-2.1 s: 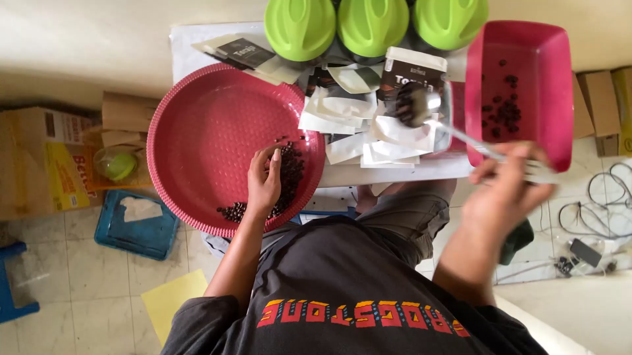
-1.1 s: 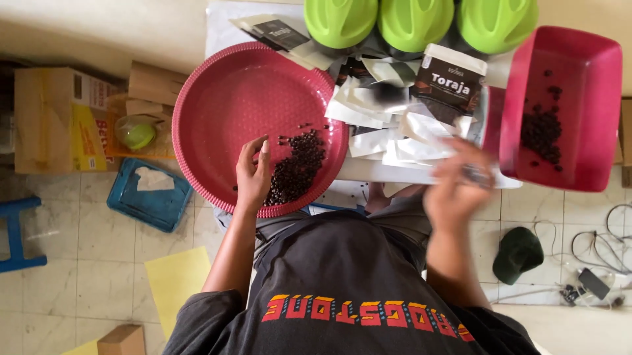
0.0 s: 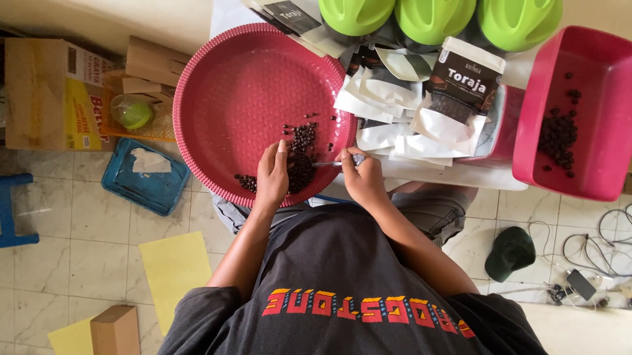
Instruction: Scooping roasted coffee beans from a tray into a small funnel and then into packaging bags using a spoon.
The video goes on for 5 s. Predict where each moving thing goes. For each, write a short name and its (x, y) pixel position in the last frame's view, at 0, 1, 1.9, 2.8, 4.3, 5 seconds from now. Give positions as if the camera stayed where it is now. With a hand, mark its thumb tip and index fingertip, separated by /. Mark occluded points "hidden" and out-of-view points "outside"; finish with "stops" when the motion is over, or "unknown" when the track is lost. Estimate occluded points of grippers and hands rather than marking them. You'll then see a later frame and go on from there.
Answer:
metal spoon: (326, 164) (340, 134) (343, 125) (345, 128) (465, 132) (579, 139)
left hand: (282, 145)/(292, 141) (257, 130)/(273, 125) (261, 132)/(277, 128) (266, 132)/(280, 128) (277, 136)/(287, 132) (277, 138)/(288, 136)
right hand: (347, 153)/(339, 163) (374, 130)/(362, 140) (380, 132)/(368, 138) (386, 132)/(370, 138) (533, 159)/(521, 164) outside/(618, 186)

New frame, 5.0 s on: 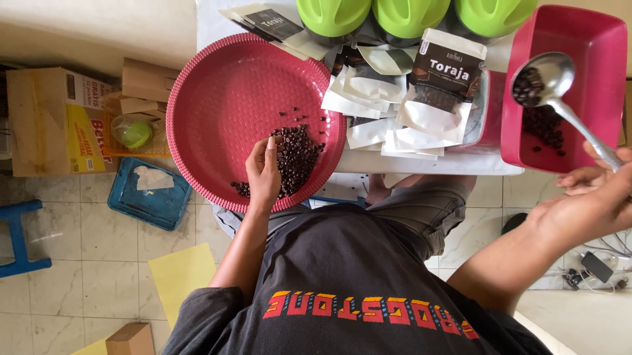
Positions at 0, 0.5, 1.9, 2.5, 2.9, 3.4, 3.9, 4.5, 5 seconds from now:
metal spoon: (568, 113) (620, 99) (315, 152) (316, 163) (324, 153) (325, 157) (323, 156) (335, 147) (336, 141)
left hand: (270, 141)/(281, 138) (274, 141)/(284, 138) (264, 136)/(271, 133) (261, 134)/(270, 131) (266, 134)/(275, 130) stops
right hand: outside/(613, 157) outside/(611, 156) (331, 154)/(329, 158) (332, 149)/(327, 161) (354, 138)/(344, 149) (353, 141)/(344, 153) (353, 141)/(343, 153) (368, 137)/(357, 147) (368, 134)/(356, 143)

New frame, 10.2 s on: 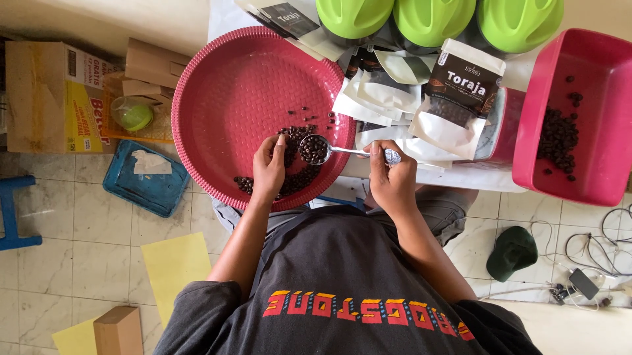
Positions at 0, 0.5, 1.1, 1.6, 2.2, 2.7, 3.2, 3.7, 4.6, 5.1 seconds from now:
metal spoon: (345, 150) (343, 150) (346, 138) (345, 141) (353, 148) (387, 150) (414, 151) (421, 149) (435, 143) (482, 145)
right hand: (378, 147)/(368, 154) (377, 145)/(365, 152) (382, 144)/(370, 150) (380, 144)/(368, 150) (393, 141)/(377, 150) (442, 150)/(425, 157) (479, 155)/(465, 160) (485, 149)/(468, 157) (494, 148)/(489, 156) (551, 166)/(537, 172)

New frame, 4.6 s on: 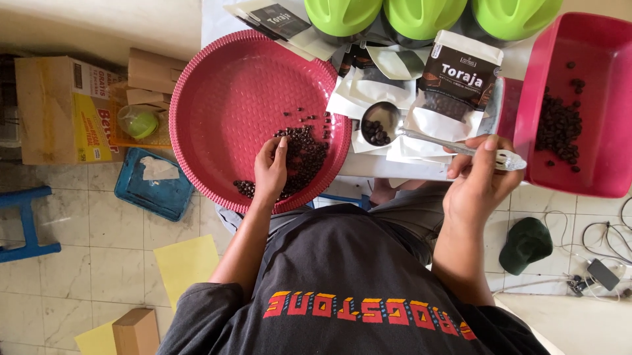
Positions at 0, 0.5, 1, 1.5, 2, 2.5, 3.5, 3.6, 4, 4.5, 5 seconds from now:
metal spoon: (430, 139) (478, 139) (493, 151) outside (609, 132) (582, 126) (370, 118) (335, 115) (311, 127) (331, 133) (325, 168)
left hand: (284, 140)/(289, 138) (283, 141)/(288, 138) (283, 142)/(288, 140) (284, 143)/(288, 141) (284, 144)/(289, 141) (284, 144)/(289, 141) (262, 139)/(271, 136) (249, 138)/(257, 133) (250, 142)/(250, 134) (279, 151)/(271, 135) (299, 163)/(297, 140)
right hand: (490, 142)/(486, 150) (549, 158)/(536, 165) (571, 177)/(547, 181) outside outside/(631, 176) (604, 175)/(586, 169) (403, 142)/(395, 137) (364, 133)/(351, 131) (326, 145)/(319, 140) (345, 144)/(340, 146) (338, 156)/(333, 165)

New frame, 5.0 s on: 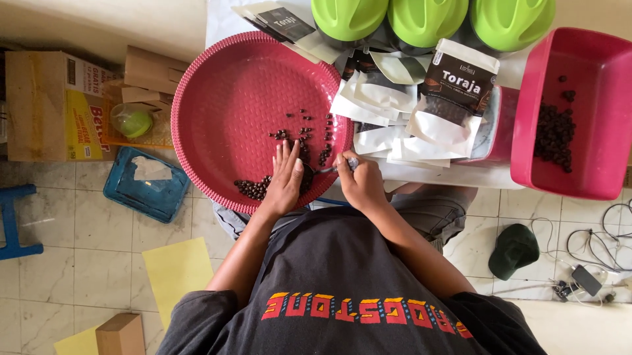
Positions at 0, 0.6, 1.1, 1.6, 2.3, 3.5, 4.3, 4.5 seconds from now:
metal spoon: (327, 170) (341, 146) (349, 136) (348, 138) (350, 134) (357, 153) (422, 152) (464, 144)
left hand: (301, 164)/(299, 142) (268, 148)/(279, 128) (279, 148)/(289, 133) (282, 149)/(293, 136) (286, 149)/(295, 138) (295, 153)/(298, 144) stops
right hand: (340, 158)/(335, 167) (373, 139)/(360, 149) (384, 138)/(370, 144) (385, 136)/(372, 142) (388, 138)/(375, 143) (401, 145)/(387, 152) (484, 161)/(474, 168) (529, 165)/(522, 169)

